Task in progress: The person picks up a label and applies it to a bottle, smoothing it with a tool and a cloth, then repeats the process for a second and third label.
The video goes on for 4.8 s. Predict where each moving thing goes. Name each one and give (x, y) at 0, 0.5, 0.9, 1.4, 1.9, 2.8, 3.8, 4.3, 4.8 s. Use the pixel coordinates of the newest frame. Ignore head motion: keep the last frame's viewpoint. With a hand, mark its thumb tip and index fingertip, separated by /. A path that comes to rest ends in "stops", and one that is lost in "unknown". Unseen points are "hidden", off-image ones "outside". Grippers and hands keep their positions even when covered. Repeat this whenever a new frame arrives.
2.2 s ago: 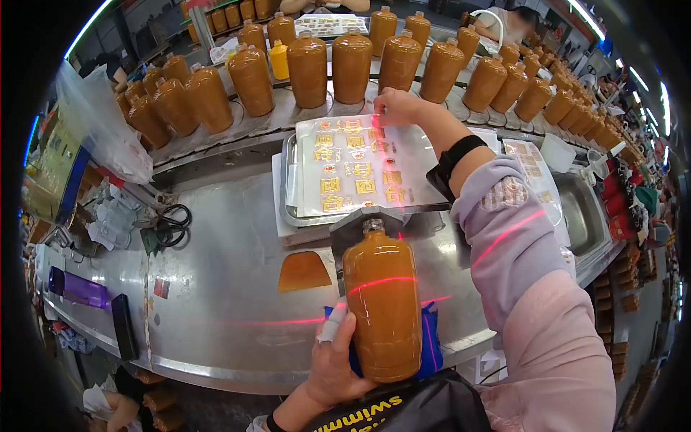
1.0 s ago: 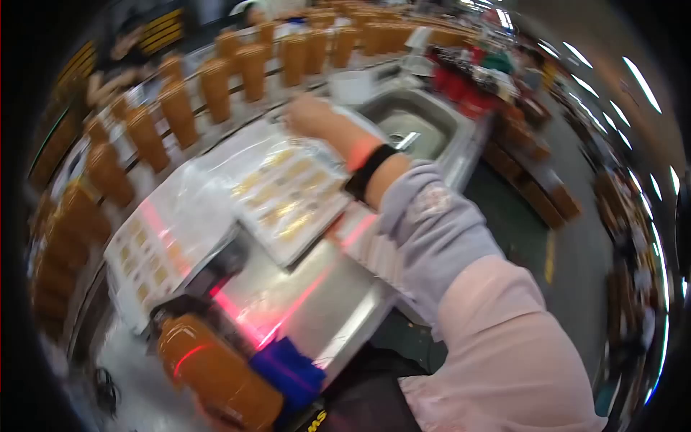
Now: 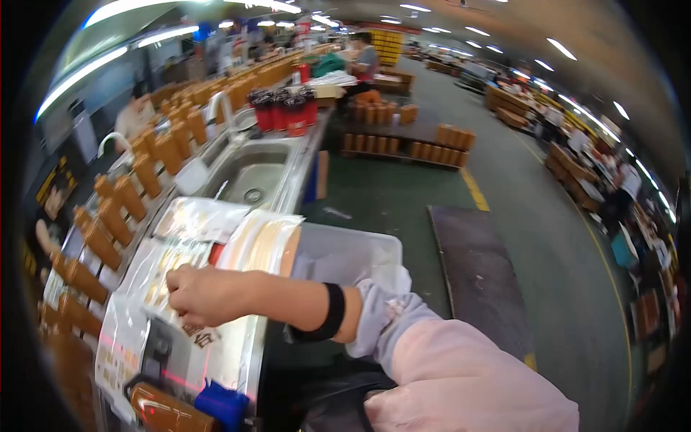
gold Chinese-character label: (202, 335) (152, 391) (148, 411) (155, 413) (159, 412) (157, 410) (158, 410) (160, 400) (164, 414)
left hand: outside/(161, 431) (216, 426)/outside (215, 425)/outside (169, 430)/(151, 426) (164, 420)/(149, 416) (159, 421)/(146, 414) (160, 420)/(147, 416) (167, 405)/(148, 412) (160, 413)/(140, 417)
right hand: (190, 321)/(189, 309) (143, 378)/(138, 369) (139, 396)/(129, 390) (139, 403)/(135, 392) (140, 404)/(136, 392) (139, 402)/(135, 390) (159, 403)/(138, 378) (159, 389)/(141, 378) (148, 411)/(136, 395)

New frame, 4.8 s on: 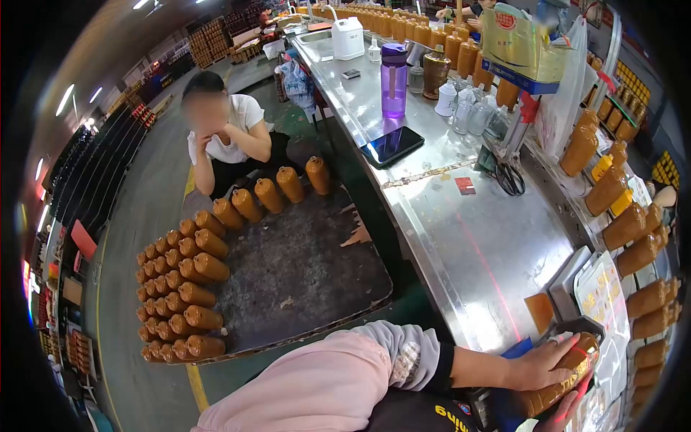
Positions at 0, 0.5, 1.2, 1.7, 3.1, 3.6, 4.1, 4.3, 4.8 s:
brown ceramic bottle: (556, 377) (556, 377) (559, 372) (567, 371) (571, 362) (572, 355) (581, 348) (579, 339) (567, 330)
gold Chinese-character label: (561, 378) (562, 379) (573, 370) (571, 369) (575, 360) (577, 352) (585, 345) (580, 336) (572, 328)
dark green scraper: hidden hidden hidden (586, 381) (595, 372) (595, 360) (604, 353) (603, 348) (599, 336)
left hand: (565, 375)/(577, 331) (563, 377)/(575, 335) (576, 353)/(579, 334) (590, 346)/(587, 329) (595, 333)/(597, 329) (595, 329)/(598, 327) (601, 330)/(602, 327) (597, 310)/(601, 301) (578, 316)/(580, 292)
right hand: (580, 389)/(589, 362) (573, 390)/(589, 369) (573, 386)/(589, 366) (583, 370)/(596, 361) (602, 364)/(604, 351) (601, 349)/(604, 339) (599, 344)/(607, 336) (594, 329)/(599, 330) (588, 316)/(594, 317)

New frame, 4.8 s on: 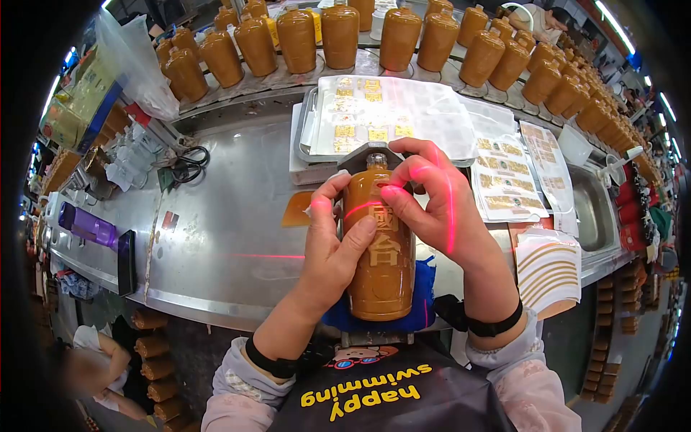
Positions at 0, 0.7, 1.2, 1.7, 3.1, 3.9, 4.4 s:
brown ceramic bottle: (379, 244) (367, 239) (359, 236) (351, 236) (344, 237) (342, 235) (334, 235)
gold Chinese-character label: (383, 232) (369, 229) (361, 225) (354, 224) (345, 228) (345, 228) (337, 227)
dark green scraper: (432, 194) (402, 185) (406, 222) (397, 232) (387, 235) (386, 191) (385, 163)
left hand: (371, 219)/(349, 180) (370, 233)/(337, 180) (353, 236)/(326, 179) (340, 221)/(305, 170) (324, 186)/(334, 156) (343, 241)/(352, 206) (328, 232)/(337, 199)
right hand: (386, 198)/(397, 184) (376, 193)/(386, 182) (380, 233)/(395, 184) (366, 246)/(391, 186) (355, 250)/(381, 189) (370, 241)/(389, 183) (378, 153)/(383, 133)

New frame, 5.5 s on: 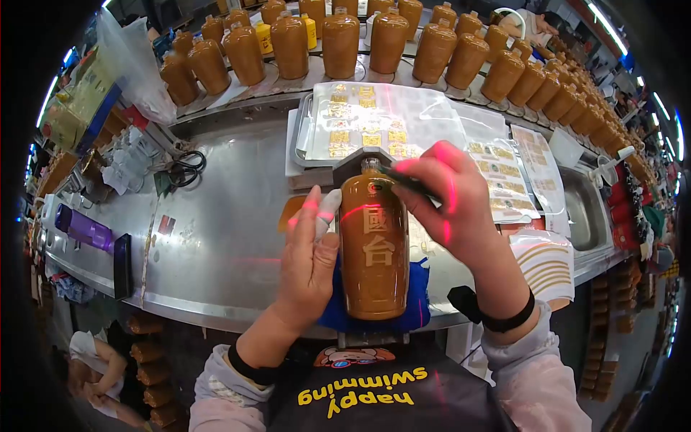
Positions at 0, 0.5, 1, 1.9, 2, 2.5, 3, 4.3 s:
brown ceramic bottle: (374, 245) (365, 243) (378, 252) (383, 233) (383, 234) (367, 276) (367, 276) (365, 262)
gold band label with green seal: hidden hidden hidden hidden (513, 144) (414, 244) (378, 288) (375, 282)
dark green scraper: (411, 185) (408, 250) (432, 258) (482, 242) (492, 239) (559, 212) (456, 287) (419, 273)
left hand: (333, 237)/(316, 193) (372, 314)/(352, 240) (391, 256)/(399, 206) (378, 293)/(380, 250) (372, 284)/(376, 240) (370, 265)/(380, 254) (349, 285)/(340, 293) (347, 277)/(332, 274)
right hand: (401, 190)/(405, 173) (415, 235)/(406, 235) (442, 242)/(437, 232) (517, 149)/(525, 146) (514, 135)/(520, 132) (503, 250)/(520, 242) (433, 284)/(438, 283) (392, 289)/(402, 230)

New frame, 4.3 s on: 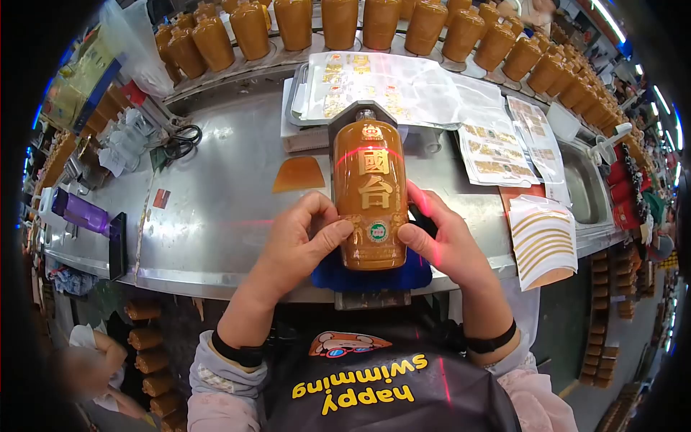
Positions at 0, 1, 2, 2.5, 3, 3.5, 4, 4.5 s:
brown ceramic bottle: (370, 194) (364, 196) (326, 199) (357, 191) (379, 192) (389, 191) (396, 190) (394, 193)
gold Chinese-character label: (376, 175) (373, 174) (375, 175) (350, 173) (343, 176) hidden hidden hidden
gold band label with green seal: (377, 231) (376, 231) (376, 225) (361, 228) (359, 226) (376, 226) (378, 230) (373, 235)
dark green scraper: (421, 221) (420, 226) (417, 225) (422, 230) (401, 226) (435, 236) (425, 225) (424, 232)
left hand: (348, 225)/(332, 224) (358, 247)/(328, 189) (371, 279)/(330, 213) (380, 270)/(332, 197) (383, 267)/(342, 193) (375, 230)/(332, 166) (367, 215)/(342, 158) (366, 208)/(343, 161)
right hand: (395, 236)/(402, 181) (392, 248)/(401, 179) (386, 263)/(389, 221) (390, 266)/(394, 223) (404, 214)/(409, 192) (436, 226)/(433, 207) (426, 223)/(423, 207) (423, 234)/(422, 211)

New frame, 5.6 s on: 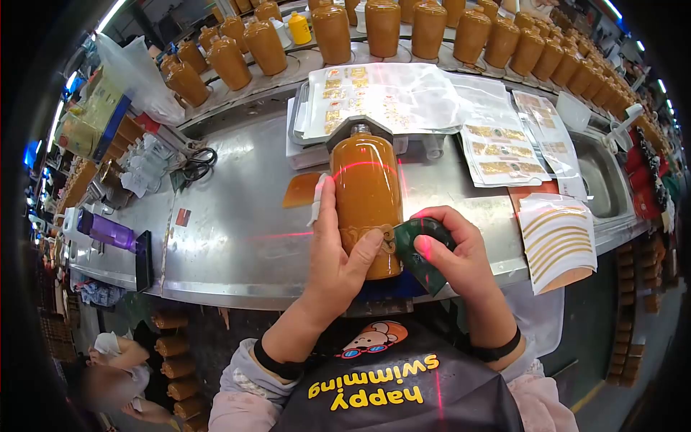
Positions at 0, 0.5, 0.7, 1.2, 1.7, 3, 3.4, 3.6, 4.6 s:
gold band label with green seal: (370, 239) (376, 238) (377, 237) (378, 242) (365, 239) hidden (384, 240) (389, 234) (388, 232)
dark green scraper: (422, 251) (424, 250) (427, 249) (417, 206) hidden (424, 231) (430, 236) (429, 237) (424, 250)
left hand: (373, 233)/(330, 180) (366, 227)/(332, 180) (360, 225)/(341, 175) (364, 239)/(379, 228) (349, 229)/(326, 186) (385, 271)/(394, 237) (386, 274)/(384, 229) (383, 273)/(389, 235) (383, 263)/(388, 232)
right hand: (416, 241)/(413, 220) (419, 239)/(416, 221) (421, 240)/(419, 219) (412, 241)/(404, 222) (380, 237)/(391, 233) (422, 219)/(425, 208) (430, 222)/(430, 206) (429, 225)/(429, 209) (421, 240)/(414, 221)

